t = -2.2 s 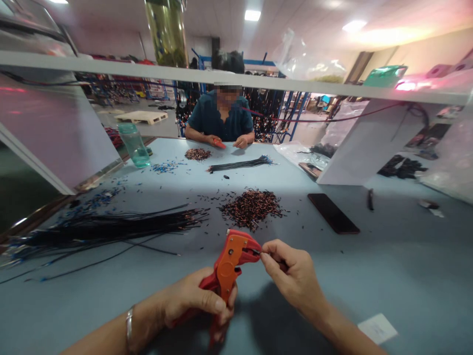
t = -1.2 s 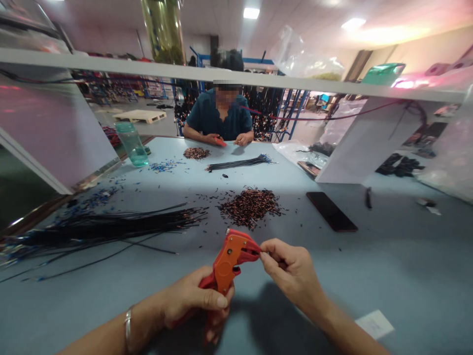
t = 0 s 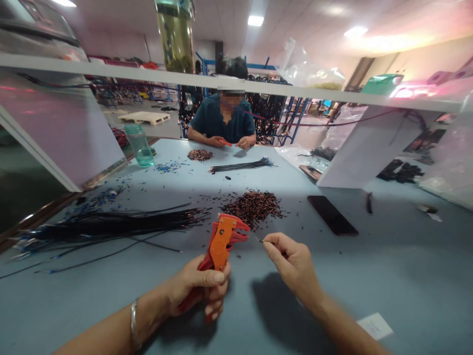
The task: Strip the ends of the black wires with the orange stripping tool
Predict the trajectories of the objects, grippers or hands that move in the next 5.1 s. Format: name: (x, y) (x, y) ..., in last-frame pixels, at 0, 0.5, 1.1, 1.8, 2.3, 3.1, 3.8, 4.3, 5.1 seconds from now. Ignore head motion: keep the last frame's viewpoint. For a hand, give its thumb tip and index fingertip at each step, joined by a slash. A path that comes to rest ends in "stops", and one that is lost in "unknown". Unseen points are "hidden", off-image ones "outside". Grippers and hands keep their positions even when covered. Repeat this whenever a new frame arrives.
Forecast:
orange and red wire stripper: (218, 254) (214, 248) (226, 270) (238, 280) (238, 280) (236, 281) (236, 281) (236, 282) (217, 252)
thin black wire: (262, 242) (258, 245) (262, 255) hidden hidden hidden hidden hidden (257, 247)
left hand: (224, 281)/(219, 283) (226, 276)/(228, 263) (227, 280)/(228, 272) (223, 284)/(233, 267) (221, 283)/(233, 269) (219, 281)/(229, 272) (218, 281)/(225, 279) (218, 281)/(223, 283) (212, 258)/(222, 270)
right hand: (267, 243)/(265, 252) (262, 243)/(259, 249) (251, 254)/(245, 255) (248, 276)/(254, 281) (246, 275)/(253, 279) (245, 281)/(255, 285) (246, 282)/(253, 287) (243, 285)/(253, 288) (257, 249)/(256, 253)

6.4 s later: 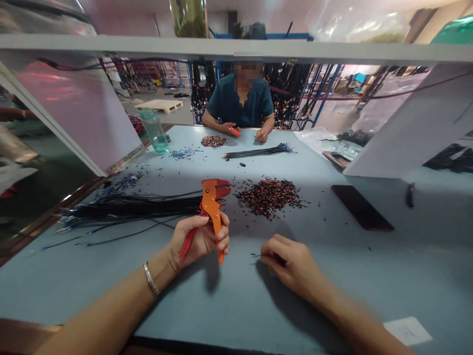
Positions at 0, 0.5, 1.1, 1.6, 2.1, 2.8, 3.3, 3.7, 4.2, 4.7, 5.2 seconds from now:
orange and red wire stripper: (212, 212) (217, 216) (217, 216) (216, 216) (215, 218) (189, 204) (197, 208) (211, 222) (229, 236) (227, 232) (242, 246)
thin black wire: (259, 256) (259, 254) (264, 251) (263, 235) (260, 238) (232, 222) (266, 218) (269, 218) (267, 224) (273, 222) (273, 224)
left hand: (208, 219)/(227, 224) (212, 227)/(231, 231) (212, 227)/(231, 230) (213, 227)/(231, 229) (209, 225)/(230, 235) (180, 218)/(205, 217) (187, 223)/(213, 224) (204, 243)/(228, 241) (226, 257)/(242, 253) (231, 248)/(234, 233) (222, 244)/(233, 231)
right hand: (264, 254)/(263, 260) (266, 253)/(263, 260) (269, 251)/(267, 260) (272, 239)/(267, 241) (269, 238)/(266, 243) (239, 223)/(239, 226) (273, 224)/(271, 230) (272, 220)/(271, 226) (271, 223)/(272, 232) (274, 223)/(274, 232) (270, 222)/(272, 231)

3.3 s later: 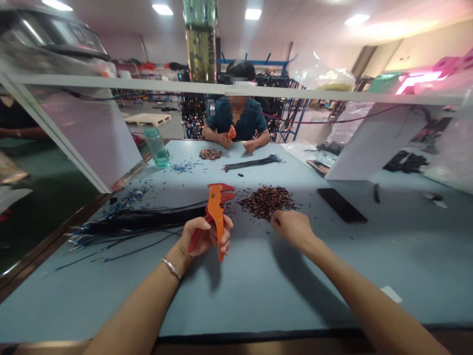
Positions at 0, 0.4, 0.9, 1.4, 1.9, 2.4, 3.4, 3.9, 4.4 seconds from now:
orange and red wire stripper: (216, 214) (229, 225) (244, 237) (241, 234) (253, 246) (252, 246) (252, 250) (251, 246) (257, 250)
thin black wire: (270, 221) (273, 220) (273, 224) (278, 222) (278, 223) (278, 224) (282, 229) (281, 222) (278, 226)
left hand: (209, 227)/(230, 227) (226, 242)/(245, 240) (245, 253)/(256, 250) (246, 247)/(247, 234) (236, 246)/(245, 233) (236, 243)/(245, 232) (240, 250)/(249, 236) (240, 247)/(245, 225) (241, 256)/(247, 231)
right hand: (277, 225)/(275, 231) (276, 221)/(275, 227) (277, 223)/(278, 230) (279, 222)/(279, 230) (276, 222)/(277, 230) (279, 224)/(278, 230) (282, 228)/(280, 236) (285, 221)/(283, 228) (293, 220)/(294, 223)

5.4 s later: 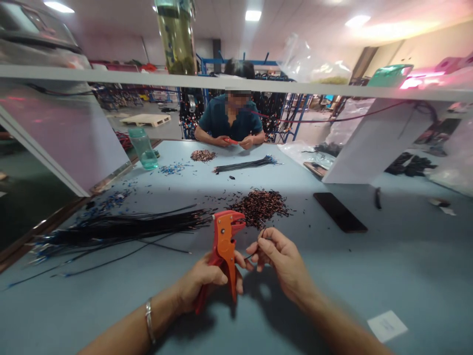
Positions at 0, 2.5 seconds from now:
left hand: (225, 285)/(244, 267) (224, 280)/(255, 270)

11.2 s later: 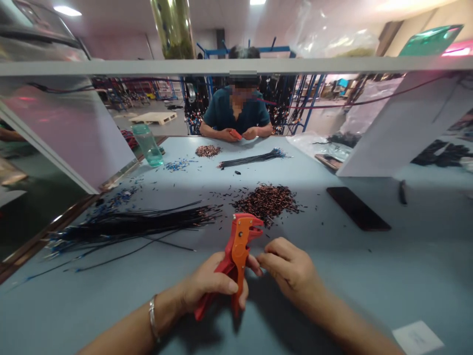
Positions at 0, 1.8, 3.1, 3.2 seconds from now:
orange and red wire stripper: (238, 256) (230, 253) (241, 269) (241, 269)
thin black wire: (259, 259) (279, 240) (280, 246) (279, 247)
left hand: (238, 291)/(257, 272) (224, 271)/(251, 258) (232, 304)/(264, 268) (232, 304)/(264, 269)
right hand: (266, 256)/(260, 269) (283, 246)/(281, 248) (283, 248)/(276, 254) (282, 249)/(275, 256)

